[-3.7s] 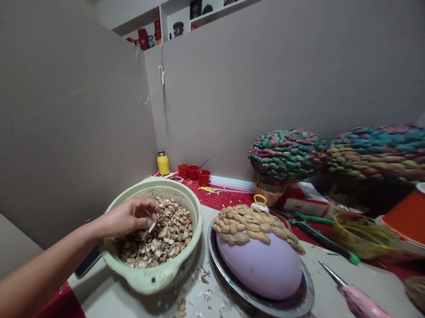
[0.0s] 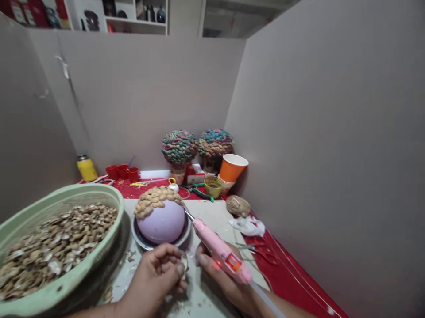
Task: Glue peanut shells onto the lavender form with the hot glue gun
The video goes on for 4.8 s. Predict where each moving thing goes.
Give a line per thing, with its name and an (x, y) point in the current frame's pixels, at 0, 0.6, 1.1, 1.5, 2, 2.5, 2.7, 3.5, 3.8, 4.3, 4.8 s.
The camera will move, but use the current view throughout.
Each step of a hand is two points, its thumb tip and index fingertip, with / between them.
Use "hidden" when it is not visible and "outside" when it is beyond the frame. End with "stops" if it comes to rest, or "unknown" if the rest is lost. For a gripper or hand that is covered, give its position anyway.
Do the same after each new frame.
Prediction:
pink hot glue gun: (222, 251) (214, 257) (217, 265) (230, 263) (232, 243) (231, 267) (225, 262) (216, 262) (210, 263) (207, 268) (207, 267)
peanut shell: (184, 263) (191, 262) (193, 269) (187, 252) (183, 261) (179, 258) (181, 266) (168, 241) stops
left hand: (189, 263)/(183, 261) (196, 266)/(187, 259) (194, 271)/(189, 265) (190, 250)/(183, 246) (183, 261)/(179, 253) (180, 261)/(177, 253) (180, 267)/(177, 256) (170, 241)/(166, 233) (169, 240)/(165, 233) (172, 241)/(167, 236) (172, 243)/(167, 236)
right hand: (197, 257)/(200, 264) (192, 262)/(198, 266) (196, 268)/(203, 271) (206, 261)/(211, 266) (209, 245)/(212, 255) (208, 267)/(210, 267) (207, 265)/(212, 266) (210, 279)/(209, 269) (218, 273)/(209, 274) (204, 273)/(203, 277) (202, 286)/(205, 276)

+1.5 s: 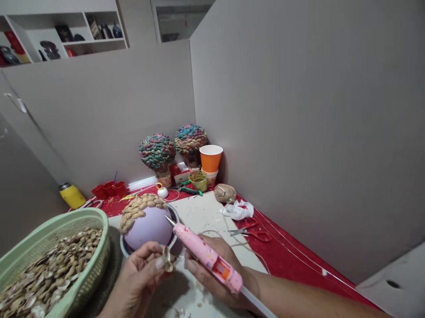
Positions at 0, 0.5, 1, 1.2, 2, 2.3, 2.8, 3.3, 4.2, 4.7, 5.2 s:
pink hot glue gun: (209, 257) (209, 237) (207, 264) (204, 259) (197, 262) (191, 266) (194, 270) (195, 269) (193, 264) (195, 267) (195, 269)
peanut shell: (167, 259) (166, 268) (162, 267) (167, 274) (148, 252) (146, 253) (148, 254) (150, 254) (151, 256) (150, 255) (150, 252)
left hand: (167, 256)/(165, 253) (163, 269)/(164, 261) (161, 270)/(161, 262) (164, 276)/(164, 265) (148, 253)/(148, 244) (147, 251)/(146, 245) (149, 252)/(149, 247) (150, 254)/(149, 247) (149, 255)/(148, 244) (149, 255)/(148, 243) (148, 252)/(147, 240)
right hand: (186, 262)/(195, 266) (186, 245)/(195, 254) (186, 269)/(190, 267) (187, 266)/(194, 266) (190, 281)/(194, 269) (195, 272)/(193, 275) (189, 275)/(194, 279) (189, 290)/(196, 278) (189, 268)/(201, 272) (181, 278)/(199, 273) (179, 279)/(200, 274)

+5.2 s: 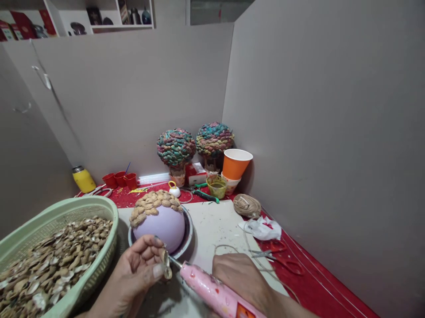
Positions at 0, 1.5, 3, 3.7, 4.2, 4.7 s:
pink hot glue gun: (218, 294) (218, 298) (218, 298) (218, 302) stops
peanut shell: (165, 263) (162, 255) (168, 265) (164, 257) (164, 256) (162, 254)
left hand: (165, 264)/(162, 246) (160, 258)/(155, 235) (168, 266)/(162, 243) (162, 260)/(157, 238) (161, 257)/(156, 236) (160, 255)/(153, 235)
right hand: (201, 307)/(221, 299) (202, 313)/(224, 306) (198, 314)/(227, 307) (195, 314)/(228, 308) (200, 305)/(230, 309) (203, 310)/(227, 309)

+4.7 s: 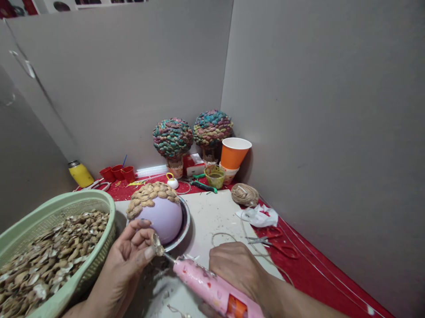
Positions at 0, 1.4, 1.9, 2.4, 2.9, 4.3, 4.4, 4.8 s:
pink hot glue gun: (212, 289) (214, 224) stops
peanut shell: (157, 245) (98, 249) (137, 205) hidden hidden hidden hidden hidden
lavender ball partly covered with shells: (155, 212) (155, 212) (158, 219) (160, 224) stops
left hand: (155, 245)/(148, 226) (95, 263)/(90, 238) (141, 211)/(143, 202) (146, 214)/(155, 216) (156, 207)/(164, 211) (142, 186)/(147, 175) (147, 186)/(151, 176) (151, 192)/(157, 183)
right hand: (198, 295)/(223, 292) (223, 226)/(225, 219) (152, 175)/(145, 178) (146, 186)/(143, 192) (150, 185)/(146, 190) (154, 186)/(149, 186) (155, 185)/(150, 185) (163, 208)/(157, 209)

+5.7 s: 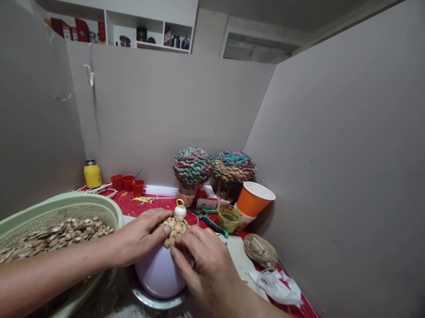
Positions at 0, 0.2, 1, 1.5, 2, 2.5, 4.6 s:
pink hot glue gun: (235, 285) (235, 285) (235, 285) (235, 285) (235, 285) (235, 285) (317, 257)
left hand: (170, 226)/(178, 216) (170, 225)/(177, 216) (170, 225)/(175, 214) (171, 228)/(176, 217) (172, 226)/(176, 214) (170, 225)/(172, 212) (144, 289)/(137, 241)
right hand: (177, 247)/(175, 253) (177, 248)/(175, 254) (180, 251)/(171, 246) (179, 253)/(172, 246) (188, 279)/(179, 266) (186, 281)/(178, 268) (295, 249)/(279, 238)

